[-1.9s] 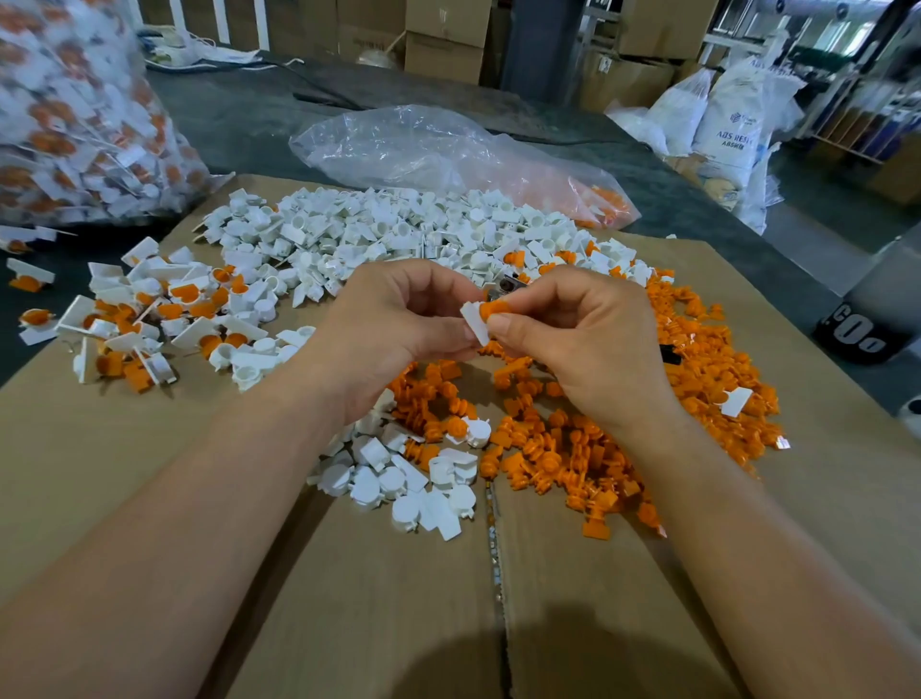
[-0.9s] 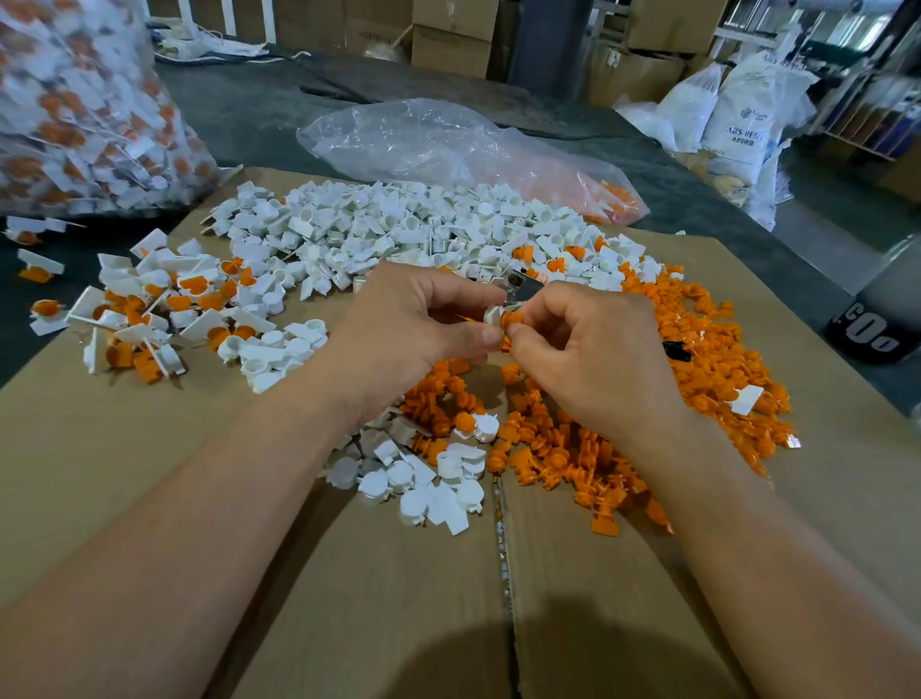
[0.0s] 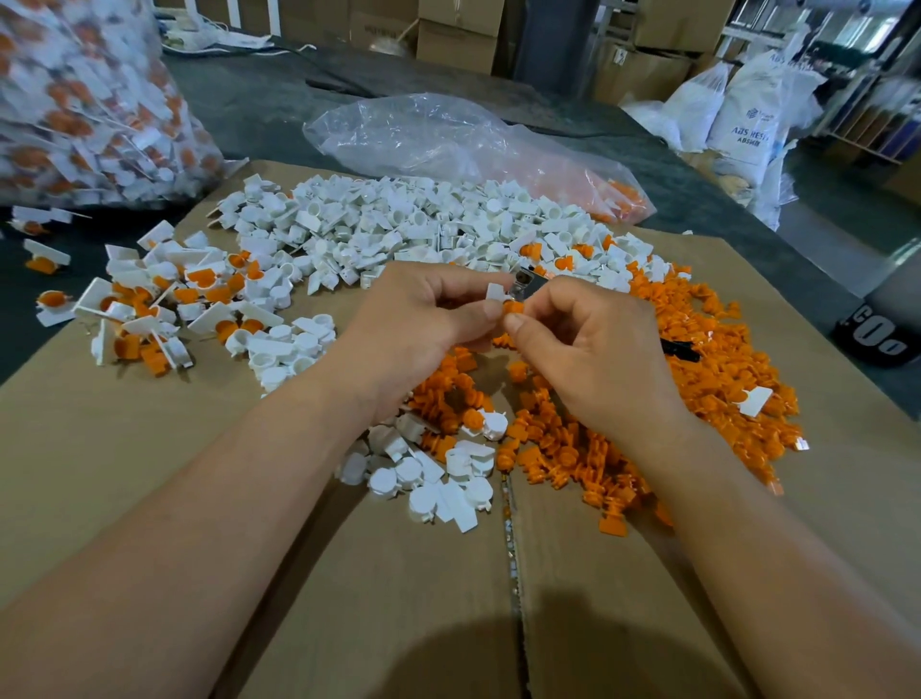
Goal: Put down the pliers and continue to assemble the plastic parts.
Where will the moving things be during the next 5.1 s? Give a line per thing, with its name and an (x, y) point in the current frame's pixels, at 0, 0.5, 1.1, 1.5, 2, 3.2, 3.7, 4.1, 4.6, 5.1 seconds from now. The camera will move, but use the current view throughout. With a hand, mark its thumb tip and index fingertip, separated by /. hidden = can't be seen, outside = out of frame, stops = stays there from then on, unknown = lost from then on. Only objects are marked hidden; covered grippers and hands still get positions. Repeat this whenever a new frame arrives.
white plastic clip part: (495, 294) (504, 312) (486, 287) (492, 306) stops
left hand: (502, 306)/(523, 270) (513, 324)/(538, 274) (490, 307)/(514, 290) (493, 319)/(501, 314) (498, 325)/(496, 308) (504, 316)/(486, 278) (499, 322)/(491, 284) (498, 328)/(493, 286) (502, 328)/(495, 285) (503, 319)/(486, 297)
right hand: (502, 312)/(515, 337) (512, 319)/(525, 350) (488, 316)/(494, 277) (503, 315)/(506, 275) (493, 326)/(495, 279) (497, 331)/(496, 275) (493, 326)/(492, 283) (499, 327)/(497, 287) (497, 328)/(495, 291) (508, 321)/(515, 271)

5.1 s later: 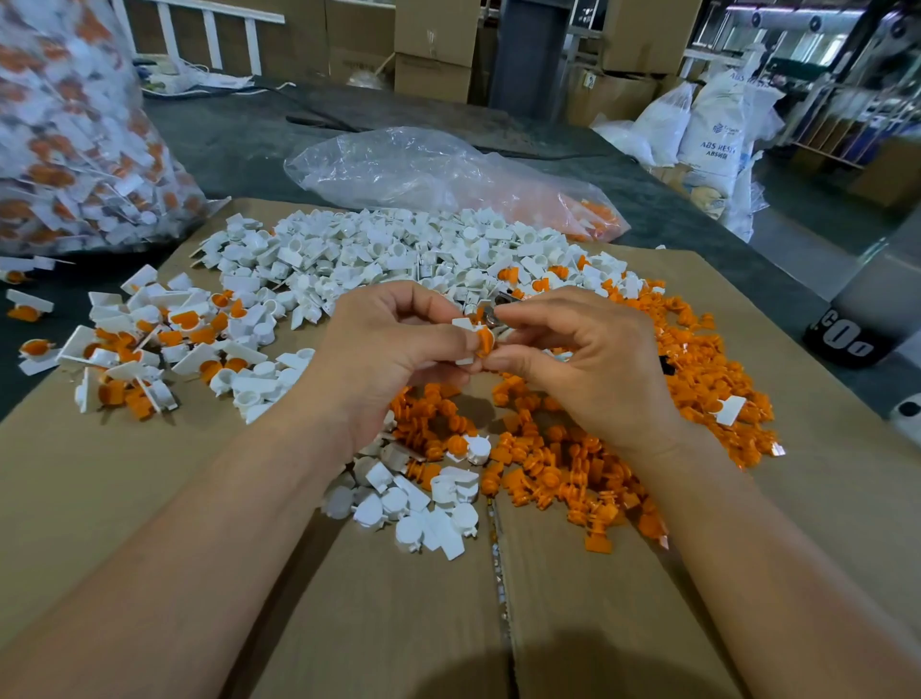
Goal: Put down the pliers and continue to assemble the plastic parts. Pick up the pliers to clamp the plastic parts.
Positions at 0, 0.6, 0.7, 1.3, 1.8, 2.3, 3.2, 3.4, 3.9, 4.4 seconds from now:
red-handled pliers with taped neck: (554, 350) (541, 348) (542, 348) (546, 305) (521, 279) (489, 311) (480, 325) (477, 323) (525, 307) (543, 329)
white plastic clip part: (465, 334) (459, 326) (457, 326) (447, 323) (403, 278) (398, 274) (396, 291) (394, 287) (362, 264) hidden
orange plastic cap part: (485, 340) (478, 328) (476, 328) (467, 324) (422, 275) (417, 271) (413, 288) (411, 286) (346, 256) hidden
left hand: (480, 346)/(461, 326) (472, 340)/(463, 311) (472, 338)/(472, 312) (465, 337)/(460, 317) (426, 284)/(415, 269) (419, 282)/(411, 265) (414, 298)/(410, 284) (412, 293)/(407, 282) (359, 260)/(376, 276) (184, 276)/(205, 273)
right hand: (483, 348)/(489, 299) (545, 406)/(567, 322) (543, 404)/(566, 319) (573, 352)/(582, 279) (519, 317)/(531, 276) (495, 345)/(508, 295) (486, 363)/(511, 354) (484, 361)/(512, 353) (519, 343)/(550, 301) (528, 365)/(574, 323)

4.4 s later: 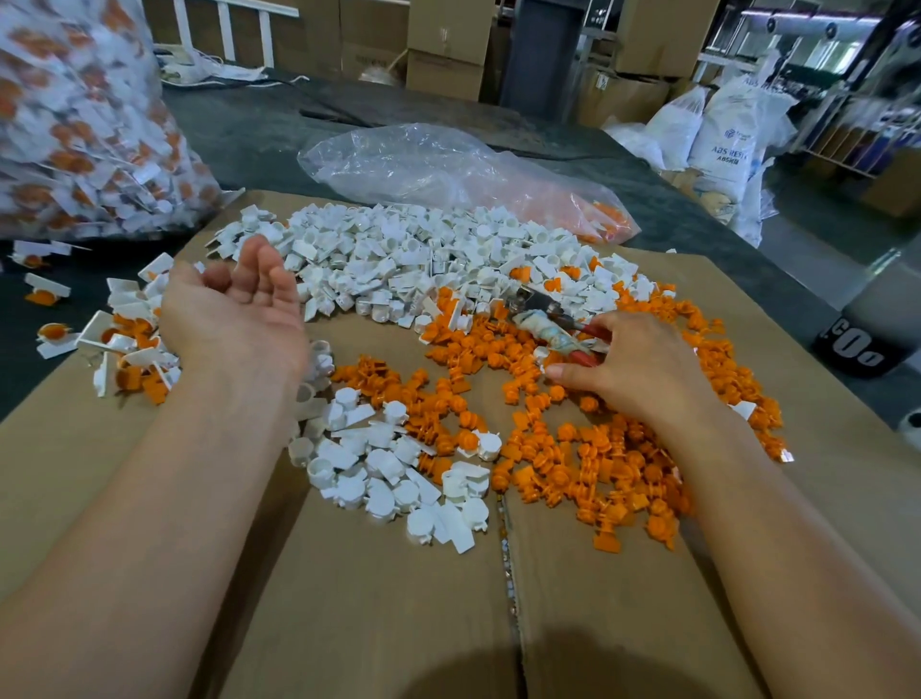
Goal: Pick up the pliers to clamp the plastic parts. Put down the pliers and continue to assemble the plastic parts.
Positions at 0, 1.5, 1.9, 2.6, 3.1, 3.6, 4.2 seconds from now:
red-handled pliers with taped neck: (554, 329) (521, 307) stops
white plastic clip part: (488, 444) (487, 429) (497, 392) (487, 351) (487, 334) (469, 327) (485, 338)
white plastic clip part: hidden (441, 403) (480, 390) (439, 402) stops
left hand: (202, 265)/(224, 262) (446, 410)/(478, 371) (478, 388)/(484, 356) (506, 371)/(512, 342) (491, 348)/(509, 328) (479, 332)/(468, 327) (497, 364)/(507, 326)
right hand: (538, 364)/(585, 324) (474, 437)/(458, 416) (487, 399)/(475, 380) (475, 367)/(497, 354) (494, 346)/(491, 323) (499, 333)/(496, 312) (495, 343)/(515, 363)

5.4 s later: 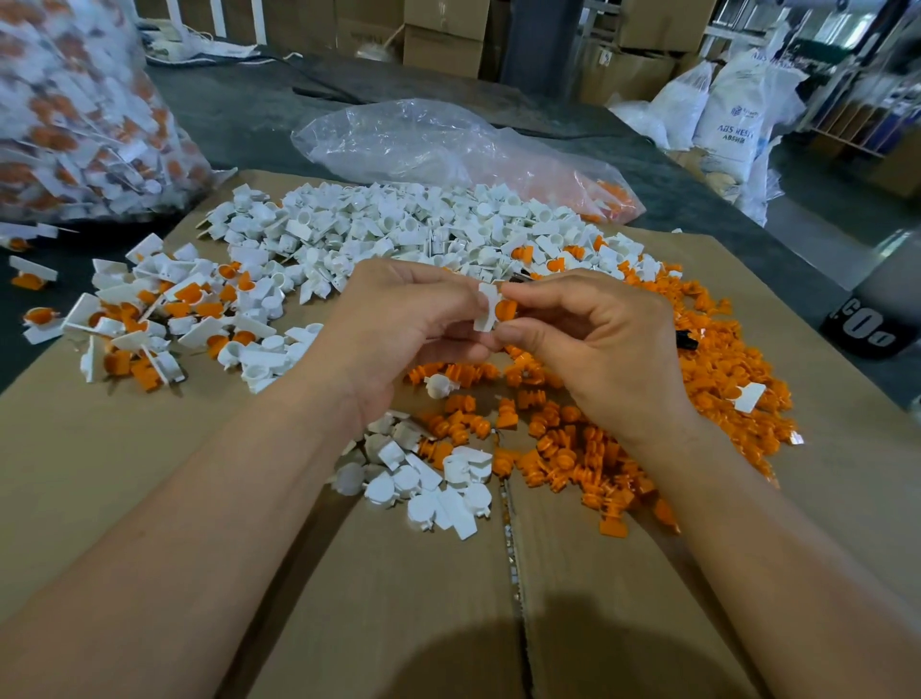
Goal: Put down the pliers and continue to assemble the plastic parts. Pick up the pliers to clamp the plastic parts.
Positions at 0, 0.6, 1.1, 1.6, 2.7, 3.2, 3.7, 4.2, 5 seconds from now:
red-handled pliers with taped neck: (526, 282) (526, 282) (526, 282) (526, 282) (526, 282) (561, 330) (575, 246) (509, 285) (498, 303)
white plastic clip part: (486, 306) (484, 309) (472, 305) (476, 309) (469, 305) (469, 304) (448, 284) (421, 252) (417, 266)
orange plastic cap part: (505, 308) (505, 315) (492, 304) (498, 310) (487, 304) (486, 301) (468, 285) (442, 249) (435, 266)
left hand: (486, 317)/(498, 315) (498, 328)/(501, 320) (486, 315)/(483, 304) (493, 320)/(489, 305) (482, 316)/(478, 299) (483, 314)/(477, 294) (466, 296)/(461, 286) (442, 259)/(436, 249) (436, 270)/(437, 268)
right hand: (498, 316)/(510, 257) (496, 328)/(495, 283) (486, 335)/(498, 255) (491, 320)/(486, 267) (583, 281)/(605, 249) (551, 379)/(583, 301) (598, 305)/(595, 248) (512, 322)/(524, 274) (498, 346)/(529, 344)

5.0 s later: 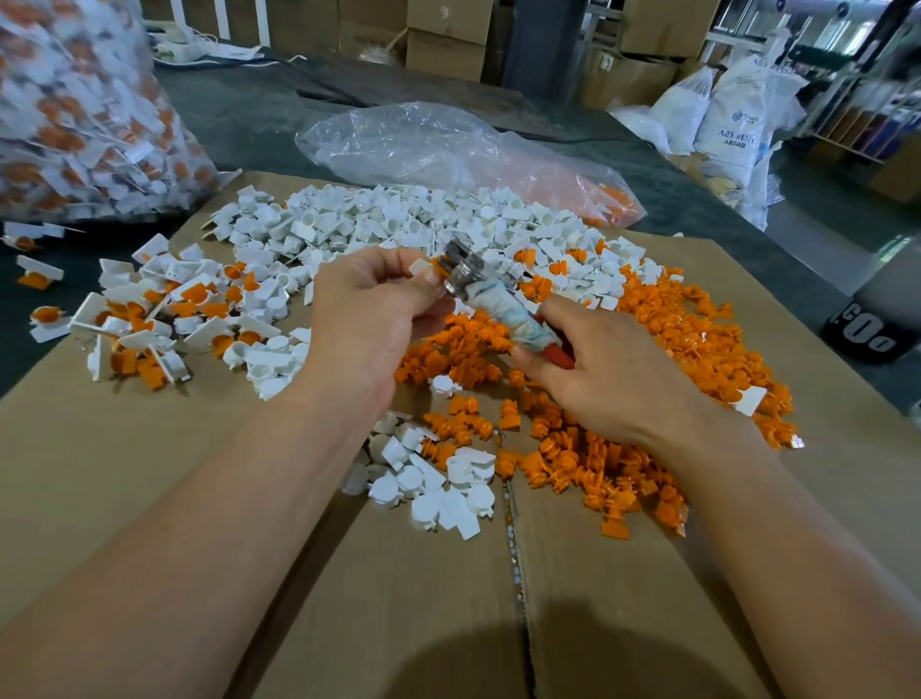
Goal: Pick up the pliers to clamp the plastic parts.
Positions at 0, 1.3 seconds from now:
red-handled pliers with taped neck: (504, 306) (556, 296)
white plastic clip part: (422, 268) (266, 222)
orange plastic cap part: (439, 268) (246, 219)
left hand: (440, 272)/(441, 270) (267, 226)/(299, 237)
right hand: (500, 348)/(532, 346) (539, 331)/(586, 291)

